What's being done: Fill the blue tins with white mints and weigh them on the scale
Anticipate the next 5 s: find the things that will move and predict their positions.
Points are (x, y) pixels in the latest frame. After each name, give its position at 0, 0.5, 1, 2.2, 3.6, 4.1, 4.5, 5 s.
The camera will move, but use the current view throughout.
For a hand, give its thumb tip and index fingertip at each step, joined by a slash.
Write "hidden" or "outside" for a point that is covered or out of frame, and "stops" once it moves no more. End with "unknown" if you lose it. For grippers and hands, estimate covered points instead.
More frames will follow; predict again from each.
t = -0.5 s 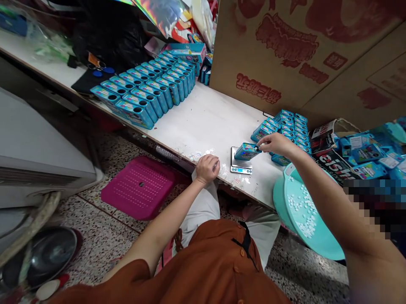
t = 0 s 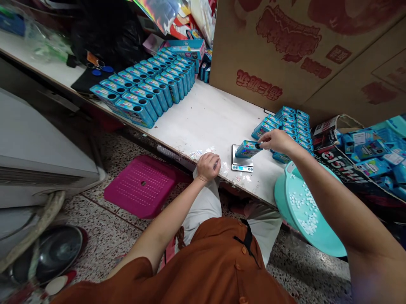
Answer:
blue mint tin: (248, 149) (248, 149) (248, 149) (260, 150) (269, 176) (269, 196) (271, 198) (253, 156)
left hand: (219, 161)/(221, 160) (219, 161)/(221, 160) (219, 161)/(221, 161) (261, 155)/(261, 147) (274, 184)/(264, 170) (266, 205)/(264, 190) (269, 206)/(267, 191) (254, 163)/(248, 154)
right hand: (262, 146)/(258, 145) (264, 147)/(260, 146) (266, 145)/(263, 144) (324, 223)/(315, 216) (289, 196)/(287, 191) (287, 198)/(291, 200) (296, 204)/(294, 204) (324, 214)/(313, 209)

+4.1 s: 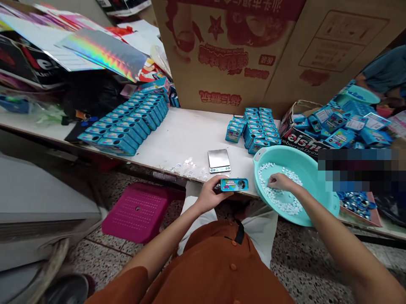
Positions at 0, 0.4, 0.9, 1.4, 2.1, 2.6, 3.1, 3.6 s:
blue mint tin: (234, 184) (238, 186) (217, 155) (219, 149) stops
left hand: (233, 193)/(230, 180) (237, 194)/(234, 181) (219, 161)/(214, 154) (221, 155)/(215, 143) (202, 170)/(194, 161) (209, 162)/(203, 153) (224, 145)/(219, 131) (223, 153)/(218, 139)
right hand: (267, 186)/(271, 186) (252, 183)/(254, 184) (283, 186)/(280, 186) (289, 201)/(285, 201) (272, 199)/(268, 200) (276, 203)/(270, 205) (271, 194)/(270, 196) (276, 196)/(276, 197)

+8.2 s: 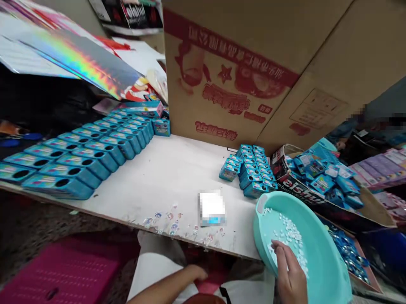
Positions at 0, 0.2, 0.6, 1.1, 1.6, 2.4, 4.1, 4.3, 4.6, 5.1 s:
blue mint tin: (228, 173) (228, 173) (228, 173) (230, 176) (214, 194) (216, 199) (288, 229) (286, 229) (271, 208) (214, 194)
handful of white mints: hidden hidden hidden hidden hidden hidden hidden (279, 234) (278, 236) (295, 252)
right hand: (277, 252)/(271, 245) (289, 271)/(280, 258) (312, 286)/(297, 268) (329, 294)/(312, 277) (323, 281)/(308, 266) (316, 276)/(302, 264) (281, 224)/(284, 219) (282, 228)/(285, 223) (283, 233)/(287, 228) (300, 247)/(302, 244)

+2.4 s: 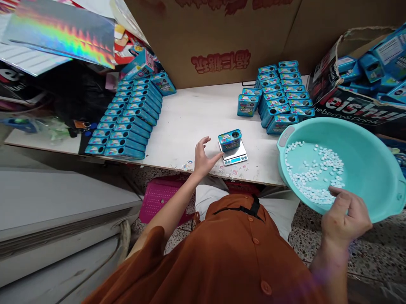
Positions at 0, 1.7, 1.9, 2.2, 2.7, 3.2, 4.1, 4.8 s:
blue mint tin: (230, 141) (313, 157) (311, 157) (292, 138) (227, 137) stops
handful of white mints: hidden hidden (306, 164) (305, 166) (326, 178) (329, 182) (325, 181) hidden
left hand: (222, 154)/(209, 137) (295, 150)/(317, 149) (292, 150)/(312, 149) (292, 148)/(288, 133) (233, 144)/(225, 136) (220, 152)/(211, 142) (211, 160)/(205, 155) (210, 160)/(205, 155)
right hand: (346, 196)/(330, 187) (310, 154)/(315, 148) (312, 158)/(317, 152) (313, 162)/(319, 157) (334, 174)/(338, 170) (338, 179)/(340, 174) (326, 175)/(330, 168) (225, 122)/(233, 130)

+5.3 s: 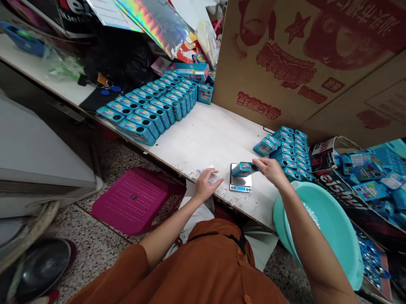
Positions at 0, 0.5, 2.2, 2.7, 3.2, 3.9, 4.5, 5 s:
blue mint tin: (244, 169) (244, 169) (200, 106) (207, 96) stops
blue mint tin: (263, 148) (263, 148) (263, 148) (263, 148) (265, 147) (254, 159) (244, 171) (246, 170)
left hand: (222, 179)/(218, 173) (221, 179)/(218, 173) (197, 106)/(202, 100) (204, 96)/(209, 88) (265, 148)/(269, 137) (254, 163)/(256, 154) (242, 180)/(241, 159) (218, 175)/(216, 165)
right hand: (252, 159)/(253, 167) (274, 164)/(271, 166) unknown

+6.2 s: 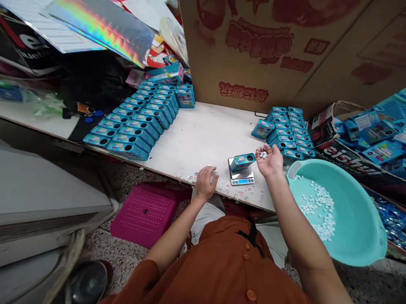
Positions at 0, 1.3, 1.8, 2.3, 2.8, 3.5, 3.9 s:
handful of white mints: hidden hidden hidden (329, 201) (270, 153) (261, 149) (262, 148)

